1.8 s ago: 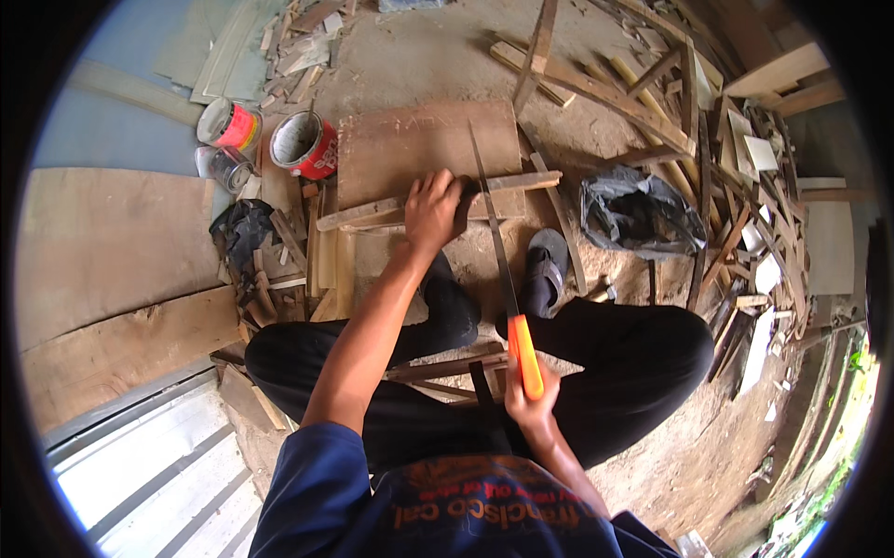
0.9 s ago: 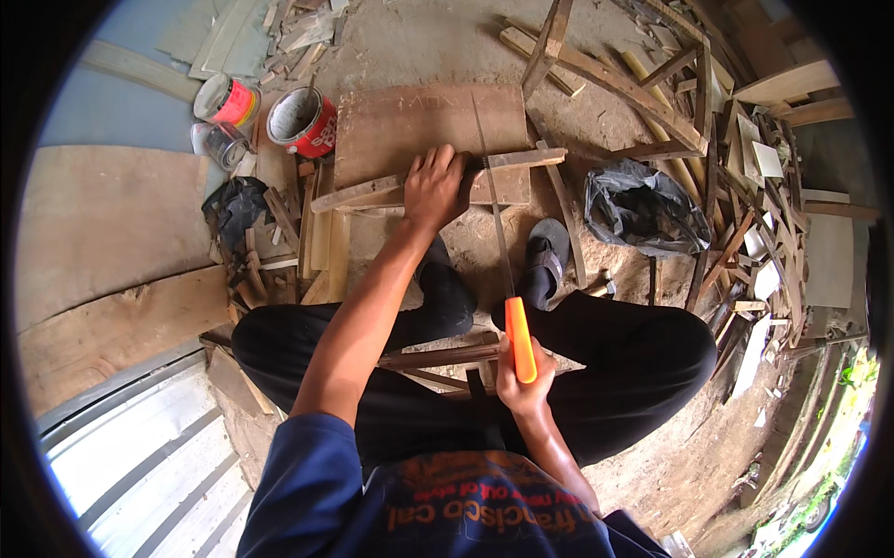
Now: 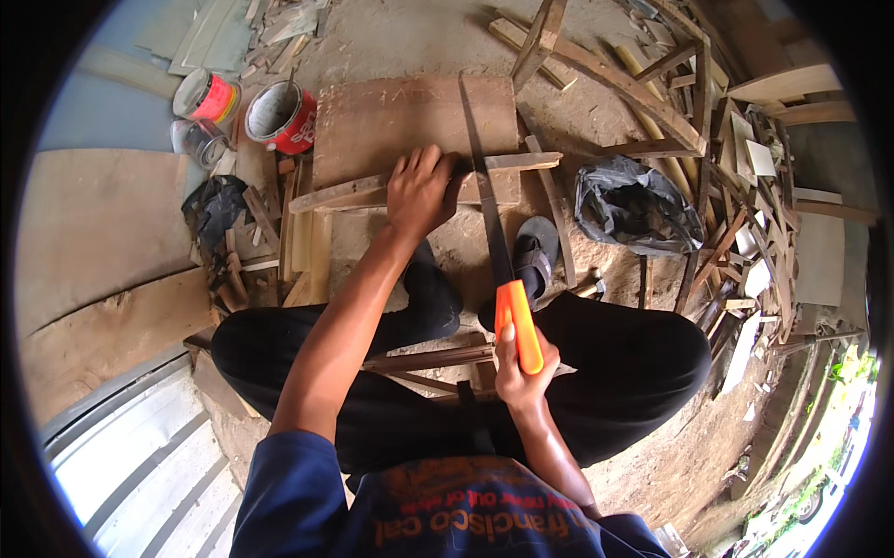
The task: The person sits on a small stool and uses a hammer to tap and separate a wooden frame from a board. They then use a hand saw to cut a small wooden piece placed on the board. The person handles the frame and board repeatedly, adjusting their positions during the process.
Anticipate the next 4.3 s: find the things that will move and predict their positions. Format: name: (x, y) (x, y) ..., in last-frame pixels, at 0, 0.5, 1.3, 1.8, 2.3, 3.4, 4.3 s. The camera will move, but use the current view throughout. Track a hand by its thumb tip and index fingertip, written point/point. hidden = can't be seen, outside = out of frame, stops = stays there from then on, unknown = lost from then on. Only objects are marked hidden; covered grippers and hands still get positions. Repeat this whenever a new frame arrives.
hand saw with orange handle: (496, 234) (501, 272) (492, 227) (498, 258) (534, 246) (536, 258) (520, 261)
narrow wooden strip: (426, 177) (424, 183) (425, 176) (428, 177) (430, 180) (460, 183) (461, 184)
left hand: (462, 176)/(453, 161) (459, 180)/(454, 164) (465, 183)/(455, 172) (465, 169)/(453, 156) (469, 185)/(463, 162) (485, 187)/(495, 174) (486, 196)/(505, 180)
right hand: (503, 337)/(506, 356) (508, 365)/(513, 381) (501, 335)/(501, 348) (501, 360)/(502, 369) (516, 364)/(518, 371) (532, 352)/(524, 362) (521, 363)/(518, 372)

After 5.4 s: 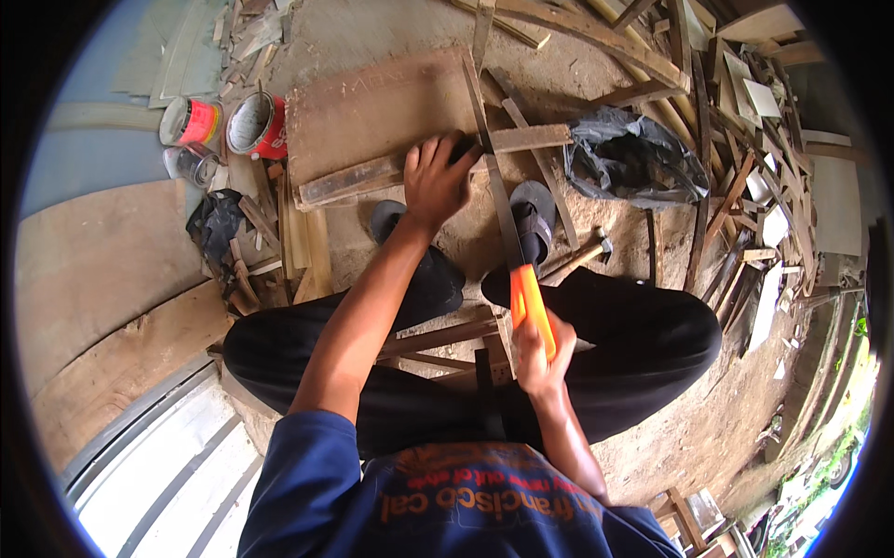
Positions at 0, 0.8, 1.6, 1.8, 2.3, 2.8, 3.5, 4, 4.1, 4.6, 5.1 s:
hand saw with orange handle: (506, 216) (504, 234) (506, 229) (503, 215) (514, 244) (501, 199) (504, 204) (505, 209) (513, 243) (503, 208) (501, 198)
left hand: (463, 168)/(479, 147) (463, 161)/(477, 143) (469, 159)/(458, 134) stops
right hand: (523, 326)/(521, 341) (518, 338)/(519, 350) (527, 336)/(526, 348) (524, 324)/(525, 338) (544, 353)/(537, 363) (530, 311)/(525, 329) (526, 320)/(528, 336) (531, 319)/(530, 333) (538, 346)/(533, 356) (527, 324)/(528, 337) (527, 306)/(525, 322)

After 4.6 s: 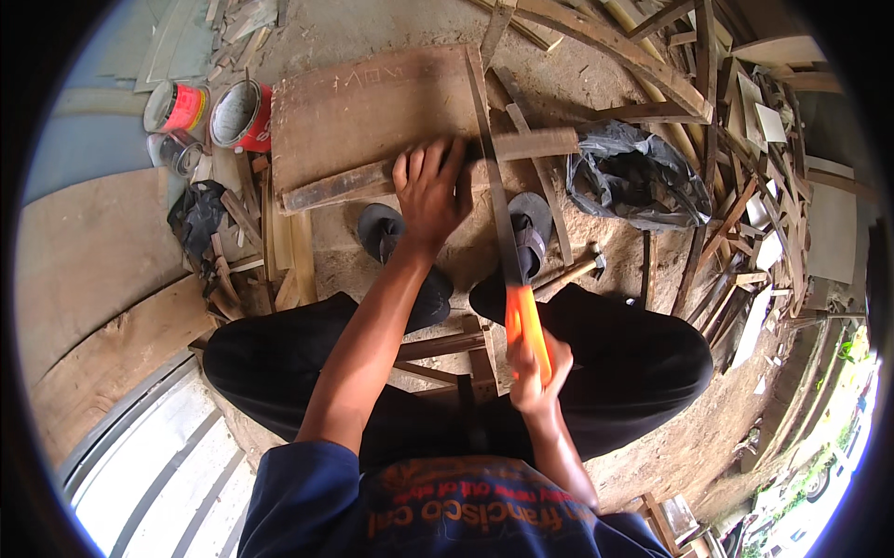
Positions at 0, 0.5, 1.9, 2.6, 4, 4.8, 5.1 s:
hand saw with orange handle: (503, 227) (502, 218) (549, 195) (534, 235) (488, 235) (487, 258) (486, 241)
narrow wooden strip: (429, 163) (430, 163) (435, 168) (417, 136) (417, 145) stops
left hand: (468, 165)/(459, 138) (466, 167)/(460, 140) (476, 172)/(472, 143) (459, 125)/(445, 116) (464, 147)/(455, 125) stops
right hand: (520, 354)/(518, 363) (521, 336)/(517, 348) (530, 359)/(524, 349) (514, 374)/(509, 368) (487, 340)/(491, 355) (486, 353)/(492, 359) (486, 346)/(492, 352)

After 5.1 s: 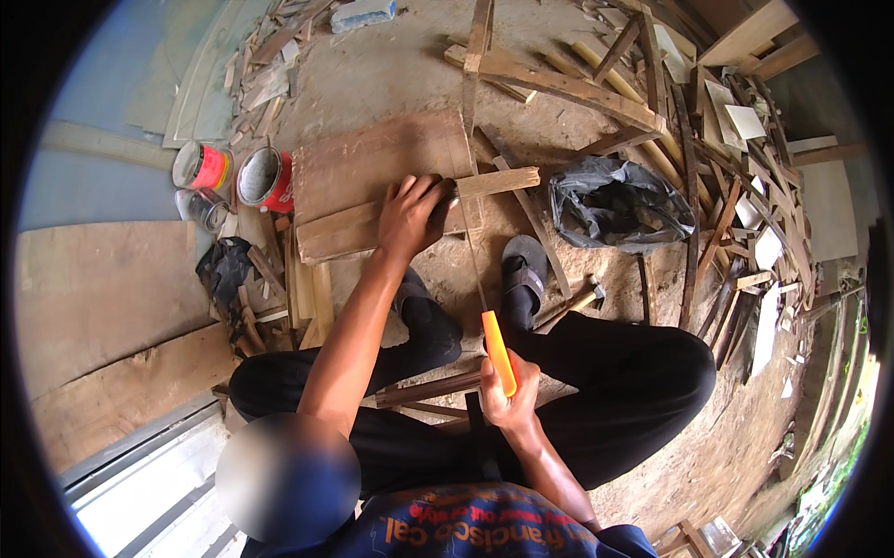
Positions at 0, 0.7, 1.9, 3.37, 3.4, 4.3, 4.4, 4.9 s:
hand saw with orange handle: (478, 276) (478, 266) (482, 242) (487, 258) (486, 260) (484, 249) (488, 284) (492, 289)
right hand: (485, 367)/(493, 375) (491, 366)/(498, 379) (505, 342)/(504, 358) (501, 351)/(507, 361) (502, 356)/(507, 365) (504, 347)/(508, 359) (506, 375)/(509, 383) (511, 382)/(513, 390)

